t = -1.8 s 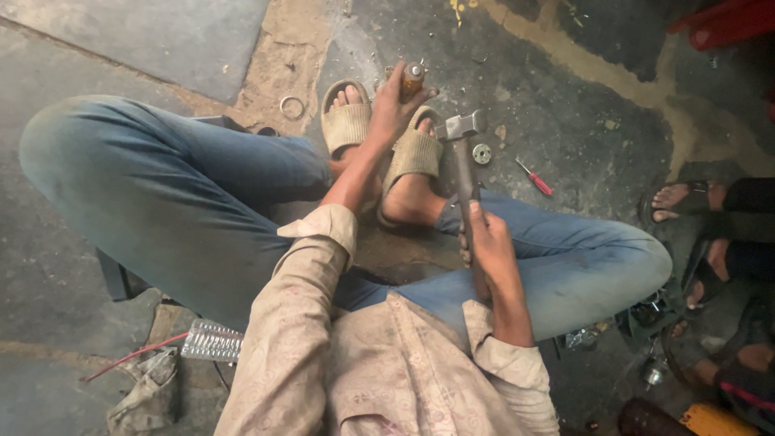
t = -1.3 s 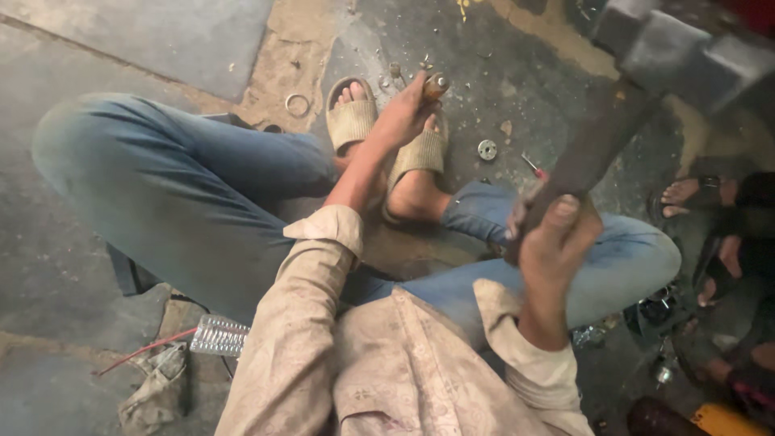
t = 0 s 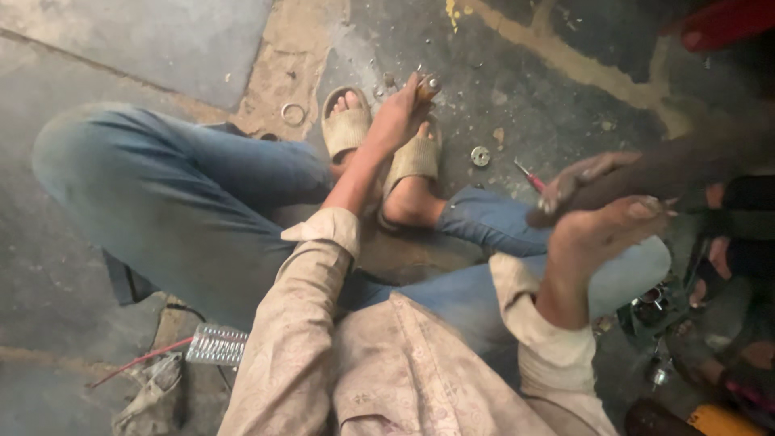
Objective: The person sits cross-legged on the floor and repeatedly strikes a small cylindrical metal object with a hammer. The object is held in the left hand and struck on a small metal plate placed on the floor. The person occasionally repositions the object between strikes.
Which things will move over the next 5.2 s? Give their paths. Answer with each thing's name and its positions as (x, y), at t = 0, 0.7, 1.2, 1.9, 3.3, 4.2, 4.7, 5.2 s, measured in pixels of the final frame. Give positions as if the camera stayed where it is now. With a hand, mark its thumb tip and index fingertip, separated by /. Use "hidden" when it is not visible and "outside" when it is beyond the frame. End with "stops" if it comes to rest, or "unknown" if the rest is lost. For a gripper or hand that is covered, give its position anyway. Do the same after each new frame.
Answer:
hammer with dark wooden handle: (684, 163) (464, 188) (463, 185) (732, 241) (476, 125) (477, 166) (464, 178) (468, 179)
large screwdriver with amber handle: (426, 91) (407, 83) (412, 88) (438, 100) (423, 84) (421, 63) (436, 36) (423, 55)
left hand: (428, 112)/(417, 74) (419, 99)/(396, 64) (420, 102)/(399, 67) (435, 114)/(428, 97) (424, 100)/(421, 61) (426, 84)/(408, 42) (444, 48)/(431, 23) (443, 57)/(430, 65)
right hand: (606, 191)/(560, 185) (473, 207)/(465, 231) (470, 202)/(463, 223) (630, 210)/(580, 190) (468, 158)/(469, 184) (492, 182)/(473, 209) (477, 193)/(456, 217) (481, 195)/(457, 219)

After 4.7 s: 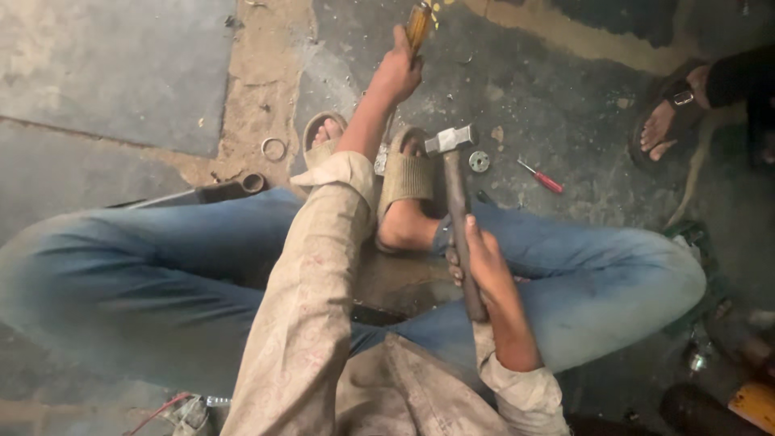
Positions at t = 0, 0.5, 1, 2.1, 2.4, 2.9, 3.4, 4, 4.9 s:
hammer with dark wooden handle: (458, 200) (463, 199) (458, 199) (455, 199) (457, 197) (462, 195) (458, 201) (461, 201) (476, 205)
large screwdriver with amber handle: (414, 39) (401, 65) (339, 126) (354, 142) (361, 132) (365, 142) (372, 137) (378, 141) (424, 161)
left hand: (424, 51)/(406, 26) (423, 64)/(411, 73) (360, 112)/(360, 119) (370, 125)/(346, 109) (384, 122)/(344, 112) (393, 126)/(360, 121) (408, 122)/(396, 121) (409, 129)/(399, 133) (448, 180)/(469, 109)
right hand: (472, 217)/(454, 241) (478, 216)/(456, 241) (474, 212)/(455, 236) (470, 210)/(449, 235) (471, 210)/(448, 237) (476, 207)/(452, 232) (475, 210)/(451, 236) (478, 209)/(454, 232) (462, 214)/(457, 218)

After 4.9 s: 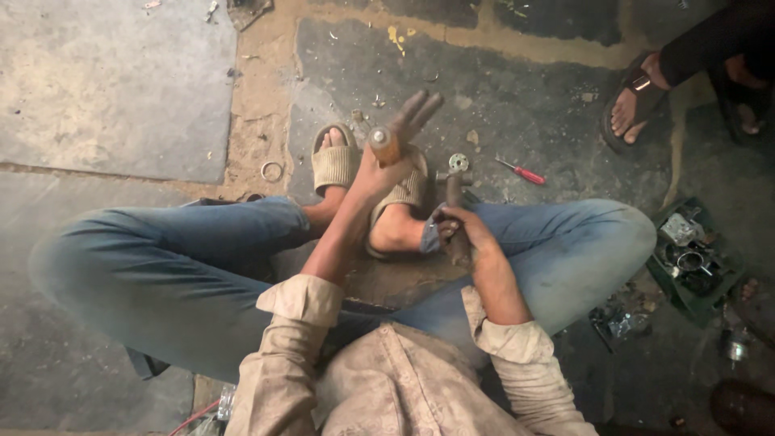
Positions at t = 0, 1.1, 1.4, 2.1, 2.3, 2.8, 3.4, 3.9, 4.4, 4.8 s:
hammer with dark wooden handle: (455, 200) (449, 202) (448, 203) (449, 205) (450, 206) (450, 207) (449, 207) (444, 199) (440, 171) (512, 121)
large screwdriver with amber handle: (385, 149) (458, 245) (494, 336) (389, 134) (380, 142) (366, 138) (369, 140) (378, 144) (385, 146) (403, 129)
left hand: (410, 164)/(415, 98) (463, 271)/(506, 205) (502, 355)/(582, 350) (427, 141)/(433, 121) (407, 142)/(410, 130) (392, 136)/(392, 127) (397, 136)/(396, 130) (403, 140)/(401, 137) (405, 139)/(404, 135) (419, 125)/(417, 118)
right hand: (444, 210)/(440, 215) (442, 220)/(439, 224) (440, 217)/(439, 222) (447, 214)/(445, 217) (446, 215)/(443, 219) (445, 217)/(443, 220) (442, 217)/(441, 221) (431, 216)/(437, 220) (436, 208)/(439, 213) (495, 182)/(478, 199)

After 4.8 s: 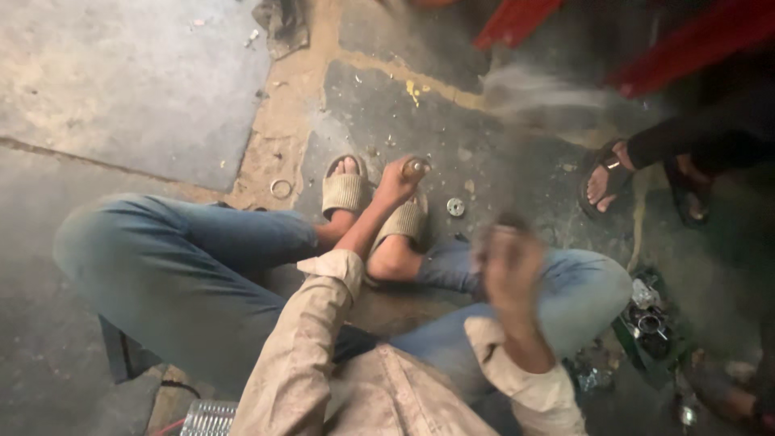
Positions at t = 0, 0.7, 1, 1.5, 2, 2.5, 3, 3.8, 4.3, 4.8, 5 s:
hammer with dark wooden handle: (523, 176) (504, 184) (455, 213) (545, 246) (467, 235) (462, 236) (459, 237) (450, 236) (440, 234) stops
large screwdriver with amber handle: (412, 170) (409, 170) (410, 171) (413, 174) (430, 211) (421, 235) (416, 233) (370, 182) (371, 184) (379, 188) (397, 189)
left hand: (427, 168)/(426, 162) (424, 169)/(422, 165) (425, 172)/(423, 163) (424, 175)/(423, 161) (432, 214)/(439, 200) (432, 240)/(440, 235) (422, 237)/(433, 229) (391, 178)/(386, 179) (392, 179)/(384, 187) (401, 182)/(393, 187) (412, 187)/(402, 192)
right hand: (505, 225)/(485, 239) (498, 234)/(487, 252) (448, 240)/(455, 254) (478, 250)/(475, 263) (473, 250)/(455, 271) (468, 249)/(450, 269) (468, 249)/(448, 270) (461, 248)/(441, 271) (453, 247)/(436, 270) (454, 249)/(435, 272) (442, 252)/(434, 272)

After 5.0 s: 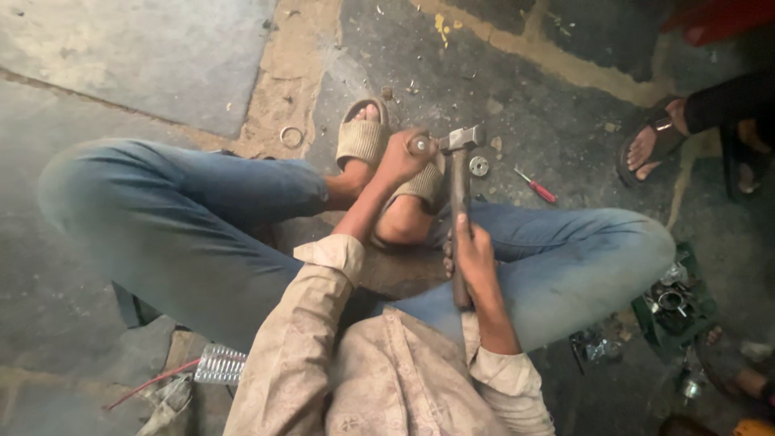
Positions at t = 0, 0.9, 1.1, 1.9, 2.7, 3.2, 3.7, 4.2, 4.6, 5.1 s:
hammer with dark wooden handle: (460, 197) (486, 205) (463, 217) (456, 211) (503, 209) (467, 220) (462, 220) (667, 240) (479, 196) (463, 219)
large screwdriver with amber handle: (418, 145) (413, 132) (405, 135) (415, 145) (413, 130) (413, 136) (412, 137) (434, 149) (428, 147) (413, 135)
left hand: (434, 144)/(423, 149) (429, 136)/(420, 142) (424, 130)/(413, 138) (430, 144)/(422, 147) (429, 128)/(420, 135) (431, 136)/(422, 144) (431, 133)/(422, 141) (445, 150)/(443, 135) (439, 145)/(438, 133) (434, 135)/(421, 141)
right hand: (462, 217)/(452, 237) (493, 228)/(478, 252) (467, 241)/(456, 263) (460, 238)/(456, 258) (511, 231)/(491, 253) (475, 239)/(462, 260) (472, 241)/(461, 262) (623, 251)/(570, 253) (482, 222)/(469, 244) (471, 239)/(458, 262)

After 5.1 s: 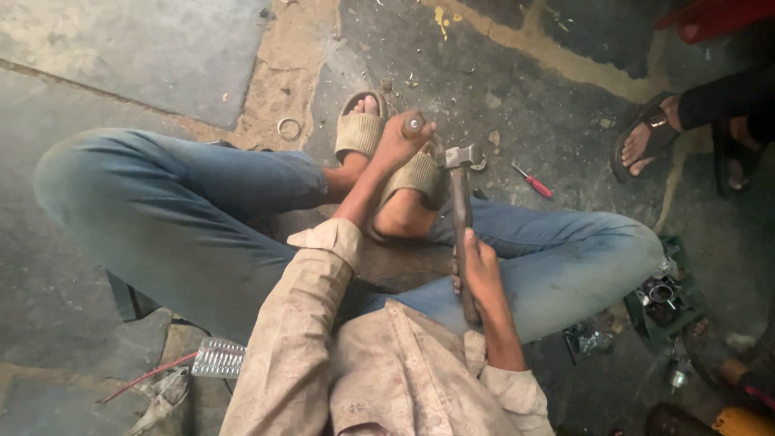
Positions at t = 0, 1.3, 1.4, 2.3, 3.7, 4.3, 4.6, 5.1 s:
hammer with dark wooden handle: (463, 212) (471, 198) (473, 198) (487, 186) (470, 160) (680, 205) (475, 173) (481, 184)
large screwdriver with amber handle: (412, 127) (425, 136) (424, 133) (431, 146) (423, 123) (427, 132) (429, 131) (409, 114)
left hand: (433, 127)/(420, 133) (435, 144)/(427, 146) (435, 144)/(428, 144) (435, 148)/(439, 134) (434, 132)/(423, 135) (437, 142)/(429, 141) (441, 139)/(439, 133) (433, 116)/(417, 126)
right hand: (470, 232)/(456, 255) (481, 220)/(466, 244) (484, 221)/(468, 244) (483, 217)/(473, 243) (474, 191)/(474, 213) (629, 231)/(581, 233) (469, 206)/(468, 230) (488, 212)/(475, 236)

